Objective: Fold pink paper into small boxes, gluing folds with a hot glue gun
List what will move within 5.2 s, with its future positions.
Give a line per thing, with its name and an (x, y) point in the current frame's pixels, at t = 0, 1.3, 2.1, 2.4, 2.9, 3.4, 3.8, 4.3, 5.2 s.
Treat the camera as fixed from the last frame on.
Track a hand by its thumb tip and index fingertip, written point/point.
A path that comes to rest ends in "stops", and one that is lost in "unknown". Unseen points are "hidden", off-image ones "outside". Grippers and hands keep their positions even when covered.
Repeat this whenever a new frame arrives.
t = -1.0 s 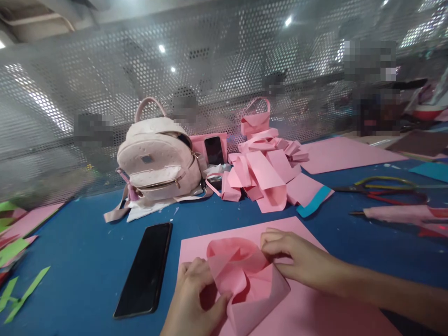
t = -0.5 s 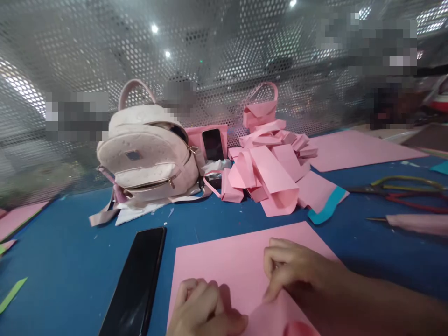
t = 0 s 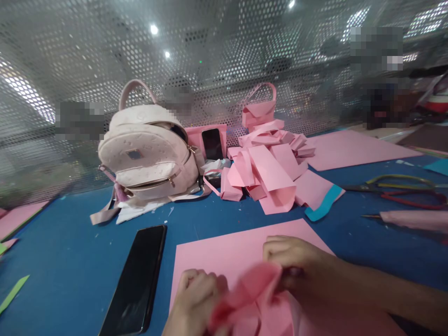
partly folded pink paper box: (258, 304) outside hidden hidden hidden hidden hidden hidden hidden
left hand: (229, 298)/(232, 309) outside unknown
right hand: (270, 280)/(272, 292) outside unknown

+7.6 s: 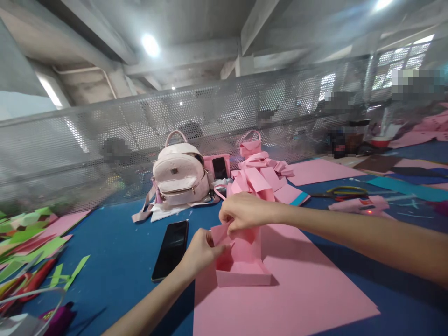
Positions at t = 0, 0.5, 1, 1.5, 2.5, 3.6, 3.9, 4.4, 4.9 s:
partly folded pink paper box: (242, 258) (229, 247) (230, 221) (235, 224) (195, 210) (222, 229) (223, 231) (225, 238) (226, 236)
left hand: (230, 243)/(212, 251) (221, 234)/(211, 245) (210, 212)/(220, 206) (215, 219)/(221, 207) (194, 211)/(197, 208) (228, 233)/(230, 224) (229, 232)/(230, 222) (229, 235)/(231, 226) (228, 231)/(229, 221)
right hand: (231, 229)/(237, 226) (224, 233)/(226, 223) (235, 210)/(233, 208) (237, 214)/(237, 214) (196, 223)/(198, 220) (231, 227)/(233, 226) (232, 227)/(233, 224) (232, 229)/(233, 222) (235, 229)/(229, 218)

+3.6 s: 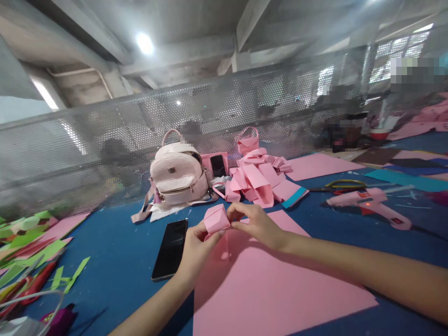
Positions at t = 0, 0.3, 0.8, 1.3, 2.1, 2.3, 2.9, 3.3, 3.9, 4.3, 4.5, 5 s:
partly folded pink paper box: (218, 227) (219, 228) (221, 236) (222, 233) (224, 239) (224, 240) (226, 241) (227, 242) (228, 244) (226, 245) (227, 245) (224, 231)
left hand: (224, 230)/(226, 221) (225, 230)/(226, 219) (225, 232)/(227, 223) (224, 228)/(225, 219) (220, 228)/(219, 233) (219, 229)/(218, 231) (218, 231)/(219, 233) (221, 230)/(220, 233) (221, 232)/(221, 235) (221, 233)/(221, 234) (221, 233)/(223, 231) (226, 232)/(232, 229)
right hand: (227, 224)/(229, 224) (228, 224)/(229, 221) (228, 226)/(229, 219) (231, 226)/(224, 215) (232, 218)/(226, 213) (231, 219)/(228, 214) (233, 217)/(231, 221) (230, 221)/(232, 225) (229, 223)/(229, 227) (226, 225)/(225, 228) (228, 224)/(228, 227) (233, 221)/(235, 217)

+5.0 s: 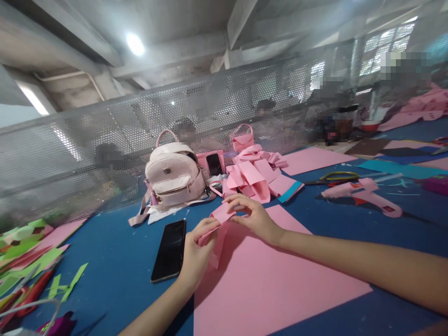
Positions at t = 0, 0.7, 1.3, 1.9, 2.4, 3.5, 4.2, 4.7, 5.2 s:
partly folded pink paper box: (218, 229) (218, 233) (218, 238) (218, 236) (218, 236) (216, 230) (217, 201) (220, 215) (214, 213)
left hand: (221, 229)/(227, 225) (220, 229)/(222, 229) (222, 231)/(219, 234) (219, 230)/(216, 234) (217, 229)/(214, 232) (224, 233)/(223, 236) (226, 233)/(228, 208) (231, 241)/(229, 211) (227, 242)/(235, 222)
right hand: (227, 218)/(229, 214) (225, 224)/(224, 226) (223, 226)/(221, 230) (226, 225)/(224, 226) (229, 216)/(231, 217) (225, 239)/(221, 228) (228, 211)/(232, 216) (226, 217)/(227, 219) (231, 222)/(224, 220)

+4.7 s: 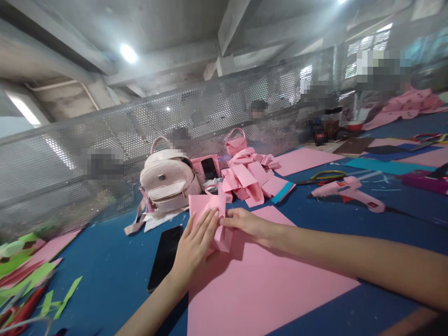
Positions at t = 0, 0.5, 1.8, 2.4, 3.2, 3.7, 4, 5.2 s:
partly folded pink paper box: (211, 218) (205, 218) (212, 210) (219, 210) (222, 216) (224, 213) (223, 214) (234, 215)
left hand: (223, 243)/(220, 215) (219, 245)/(225, 224) (194, 216)/(202, 213) (214, 236)/(223, 223) (213, 232)/(216, 223) (214, 236)/(218, 229) (215, 234)/(218, 229) (214, 218)/(213, 220)
right hand: (217, 220)/(218, 222) (220, 225)/(216, 224) (224, 225)/(216, 219) (217, 228)/(217, 224) (214, 228)/(215, 230) (217, 233)/(217, 230) (222, 225)/(217, 229) (247, 208)/(239, 206)

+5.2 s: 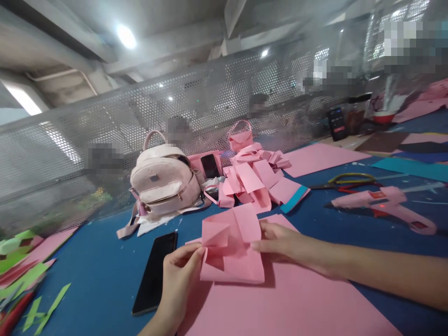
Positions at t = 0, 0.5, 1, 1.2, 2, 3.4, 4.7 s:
partly folded pink paper box: (232, 246) (233, 238) (232, 236) (230, 234) (229, 229) (233, 242) (229, 270)
left hand: (205, 248)/(204, 247) (208, 241)/(206, 241) (207, 237)/(206, 240) (206, 237)/(205, 239) (207, 237)/(206, 240) (214, 241)/(212, 247) (221, 245)/(220, 248)
right hand: (250, 243)/(239, 232) (245, 236)/(237, 223) (246, 226)/(256, 216) (246, 222)/(256, 218) (243, 217)/(243, 219) (239, 239)/(251, 233) (257, 281)/(248, 265)

